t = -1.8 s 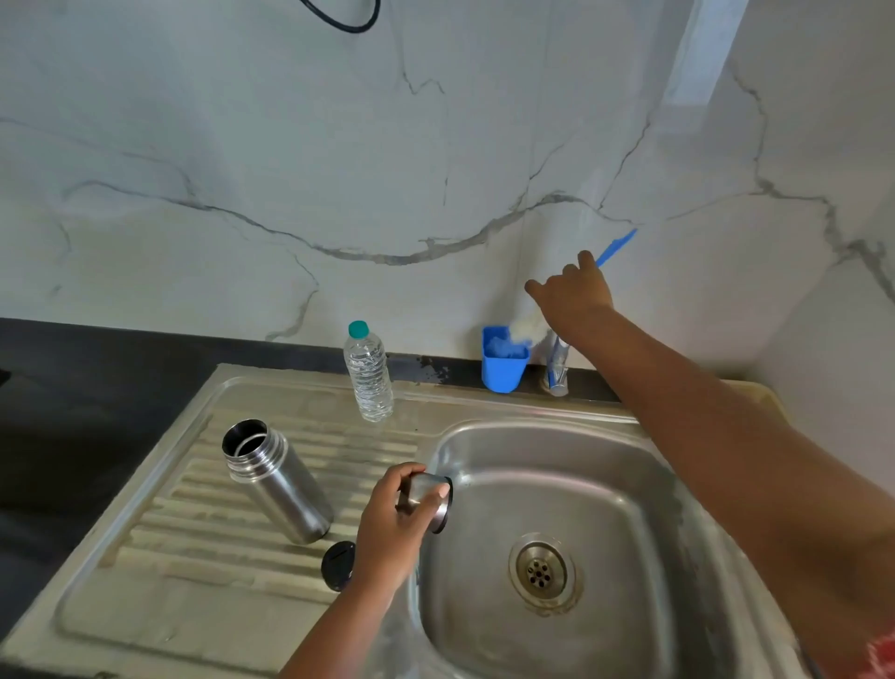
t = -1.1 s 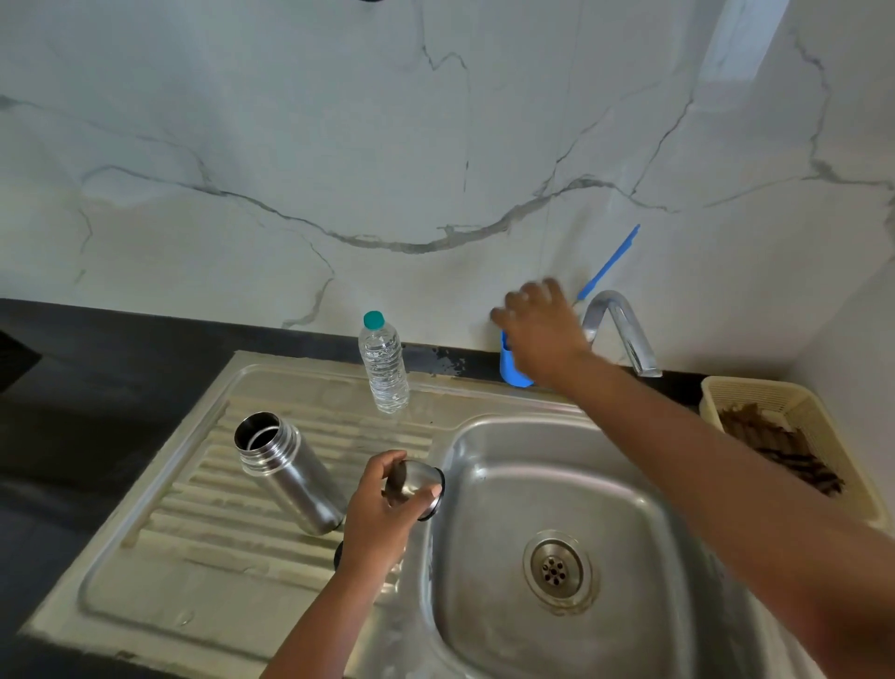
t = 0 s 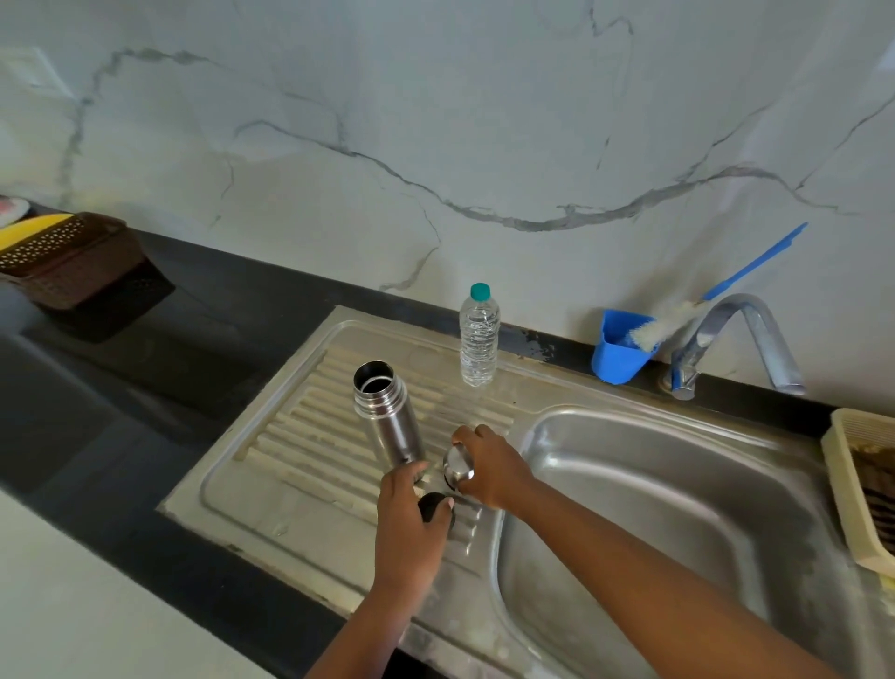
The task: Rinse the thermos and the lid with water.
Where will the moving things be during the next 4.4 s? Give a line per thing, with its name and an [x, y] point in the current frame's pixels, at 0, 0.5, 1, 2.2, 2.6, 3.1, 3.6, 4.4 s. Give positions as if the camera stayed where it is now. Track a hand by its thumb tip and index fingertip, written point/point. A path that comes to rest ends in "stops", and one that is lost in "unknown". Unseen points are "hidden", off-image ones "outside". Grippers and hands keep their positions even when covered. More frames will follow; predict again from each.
steel thermos body: [392, 421] [391, 426] [420, 394] [603, 462] [593, 462] [587, 470] [584, 476] [583, 487]
left hand: [447, 502]/[430, 462] [396, 463]/[356, 421] [425, 423]/[395, 373] [620, 485]/[593, 434] [611, 488]/[586, 443] [605, 495]/[577, 449] [605, 502]/[574, 451] [601, 514]/[578, 465]
right hand: [453, 480]/[453, 438] [391, 453]/[413, 379] [411, 418]/[426, 355] [681, 385]/[707, 373] [676, 386]/[693, 363] [670, 389]/[681, 367] [672, 394]/[681, 367] [667, 435]/[670, 379]

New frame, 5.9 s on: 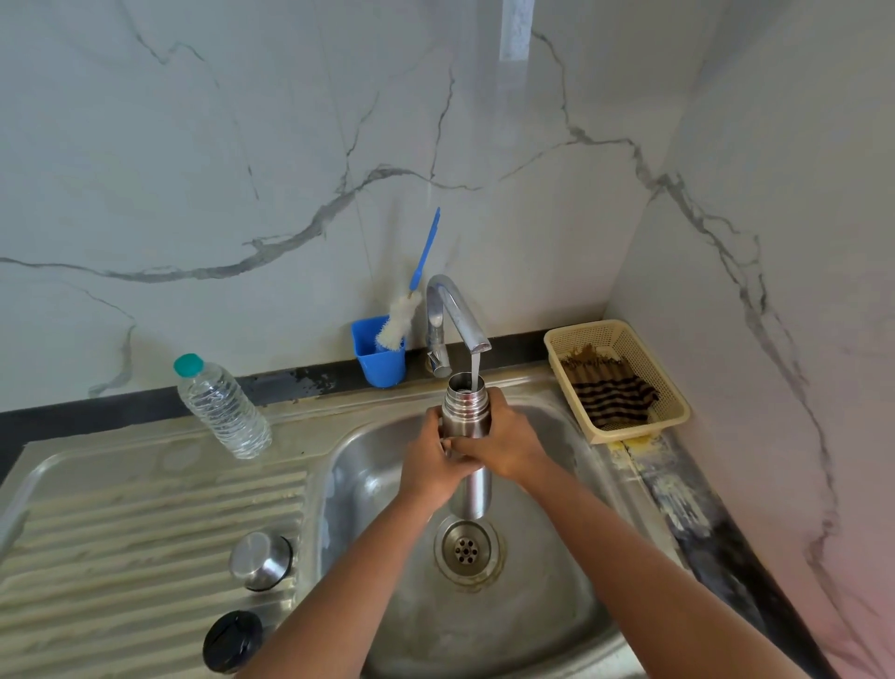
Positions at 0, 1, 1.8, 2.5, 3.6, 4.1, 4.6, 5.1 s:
steel thermos body: [468, 448] [471, 431] [460, 520] [447, 560] [481, 455] [478, 462] [474, 462] [457, 556]
left hand: [489, 462]/[461, 417] [483, 487]/[425, 426] [477, 527]/[452, 491] [463, 551]/[428, 511] [448, 515]/[414, 495] [443, 502]/[422, 488] [444, 505]/[425, 493] [425, 474]/[417, 471]
right hand: [445, 446]/[472, 400] [454, 438]/[468, 384] [472, 467]/[484, 481] [450, 494]/[465, 513] [459, 441]/[481, 390] [459, 447]/[485, 400] [461, 444]/[492, 404] [480, 505]/[482, 542]

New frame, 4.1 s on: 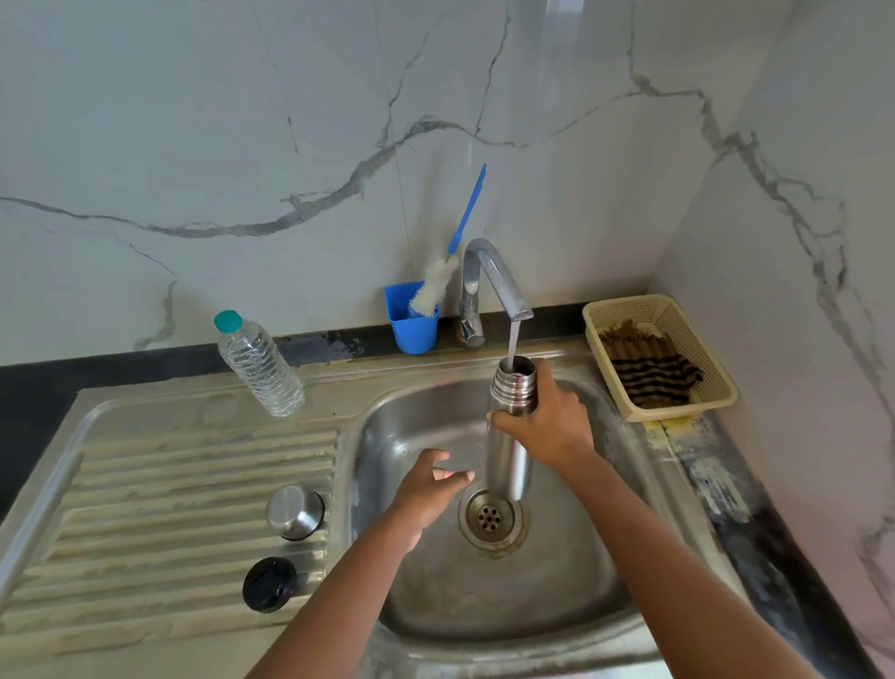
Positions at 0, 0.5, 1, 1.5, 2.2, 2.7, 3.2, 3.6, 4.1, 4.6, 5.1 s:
steel thermos body: [510, 433] [506, 432] [484, 522] [484, 519] [498, 434] [508, 416] [479, 521] [484, 533] [497, 457] [517, 425] [500, 375]
left hand: [472, 470]/[451, 455] [474, 473]/[454, 459] [457, 441]/[448, 438] [460, 455]/[453, 456] [445, 462]/[441, 459] [449, 466]/[444, 462] [469, 468]/[468, 503] [470, 462]/[466, 517] [516, 380]/[508, 387] [506, 348]/[505, 357] [524, 363]/[497, 358]
right hand: [492, 416]/[520, 371] [494, 414]/[527, 375] [509, 475]/[509, 511] [503, 462]/[507, 488] [485, 415]/[499, 369] [491, 417]/[502, 366] [503, 461]/[512, 495] [502, 481]/[506, 532] [494, 394]/[511, 381] [501, 452]/[513, 416] [509, 433]/[528, 392]

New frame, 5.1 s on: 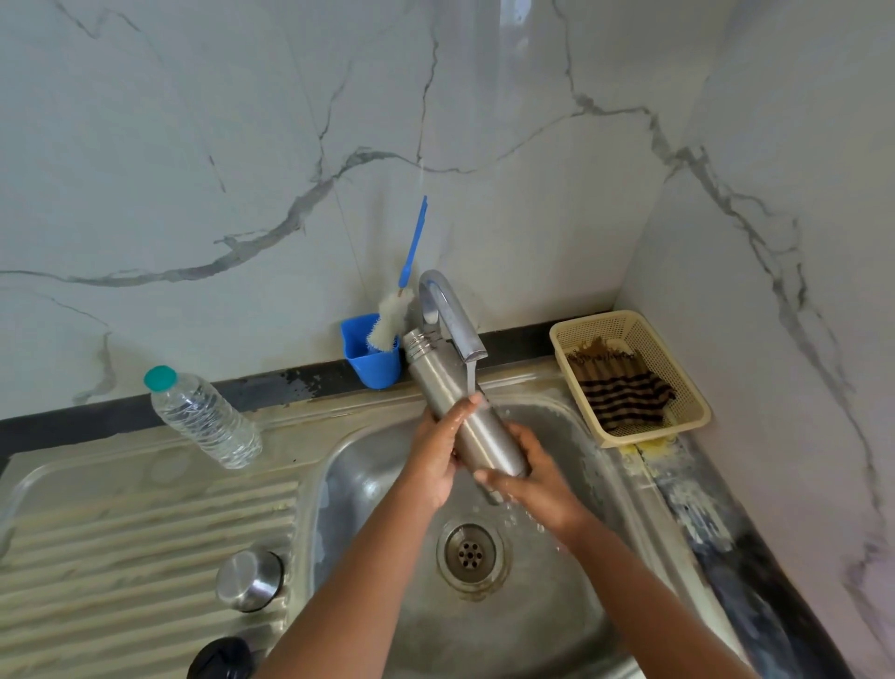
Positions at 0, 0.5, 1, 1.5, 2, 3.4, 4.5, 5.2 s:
steel thermos body: [463, 413] [487, 456] [494, 438] [493, 441] [464, 430] [449, 429] [478, 439] [440, 405]
left hand: [486, 401]/[461, 392] [496, 429]/[468, 396] [459, 379]/[451, 379] [487, 379]/[463, 376] [428, 383]/[406, 393] [423, 447]/[430, 470] [498, 387]/[460, 366] [465, 382]/[427, 380]
right hand: [475, 478]/[494, 428] [499, 522]/[504, 467] [514, 500]/[540, 441] [502, 507]/[530, 447] [479, 476]/[513, 418] [441, 428]/[465, 378] [456, 479]/[488, 417] [473, 463]/[483, 399]

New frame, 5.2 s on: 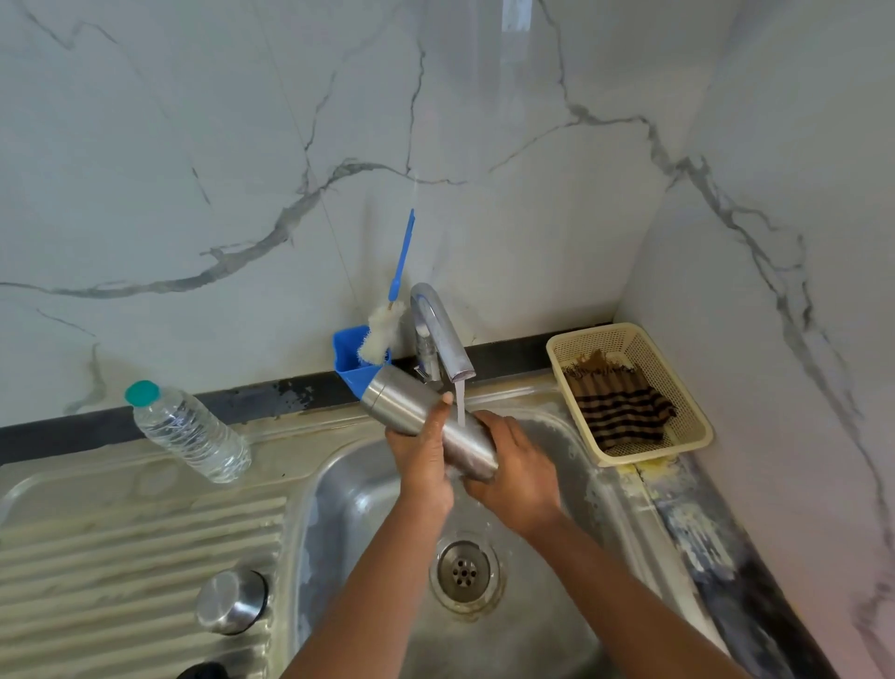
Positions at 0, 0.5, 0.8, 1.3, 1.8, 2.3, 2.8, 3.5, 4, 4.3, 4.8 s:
steel thermos body: [431, 421] [411, 425] [453, 437] [517, 472] [483, 455] [467, 442] [408, 452] [468, 470] [483, 475] [497, 469] [393, 439]
left hand: [456, 399]/[418, 395] [426, 430]/[388, 395] [392, 437]/[369, 425] [492, 382]/[480, 387] [461, 386]/[427, 382] [477, 402]/[445, 385] [358, 434]/[359, 453] [440, 486]/[467, 518] [458, 417]/[431, 408] [513, 453]/[478, 383] [409, 439]/[351, 392]
right hand: [464, 482]/[476, 415] [470, 408]/[470, 428] [504, 404]/[526, 400] [520, 558]/[557, 489] [506, 529]/[516, 454] [477, 515]/[489, 445] [430, 483]/[447, 420] [440, 447]/[462, 400] [498, 554]/[534, 507] [498, 555]/[517, 492] [438, 487]/[434, 445]

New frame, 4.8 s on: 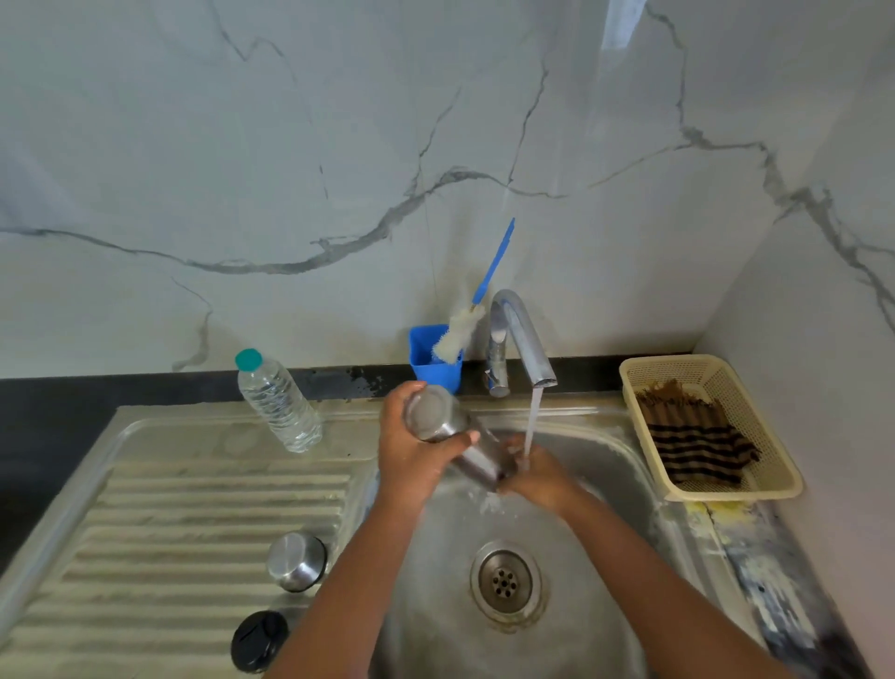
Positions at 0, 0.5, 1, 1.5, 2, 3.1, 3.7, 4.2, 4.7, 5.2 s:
steel thermos body: [460, 437] [493, 465] [521, 490] [498, 558] [532, 481] [268, 499] [158, 549] [155, 553] [164, 548] [164, 548]
left hand: [479, 438]/[430, 385] [441, 486]/[448, 501] [518, 541]/[466, 489] [477, 511]/[488, 526] [554, 553]/[511, 459] [231, 596]/[179, 505] [180, 579]/[138, 540] [158, 601]/[132, 539] [194, 665]/[147, 662] [248, 669]/[254, 621]
right hand: [495, 491]/[495, 450] [531, 446]/[541, 393] [514, 473]/[530, 414] [540, 512]/[541, 531] [573, 493]/[541, 517] [246, 478]/[315, 405] [64, 571]/[88, 455] [101, 589]/[138, 469] [229, 633]/[240, 551] [262, 664]/[259, 599]

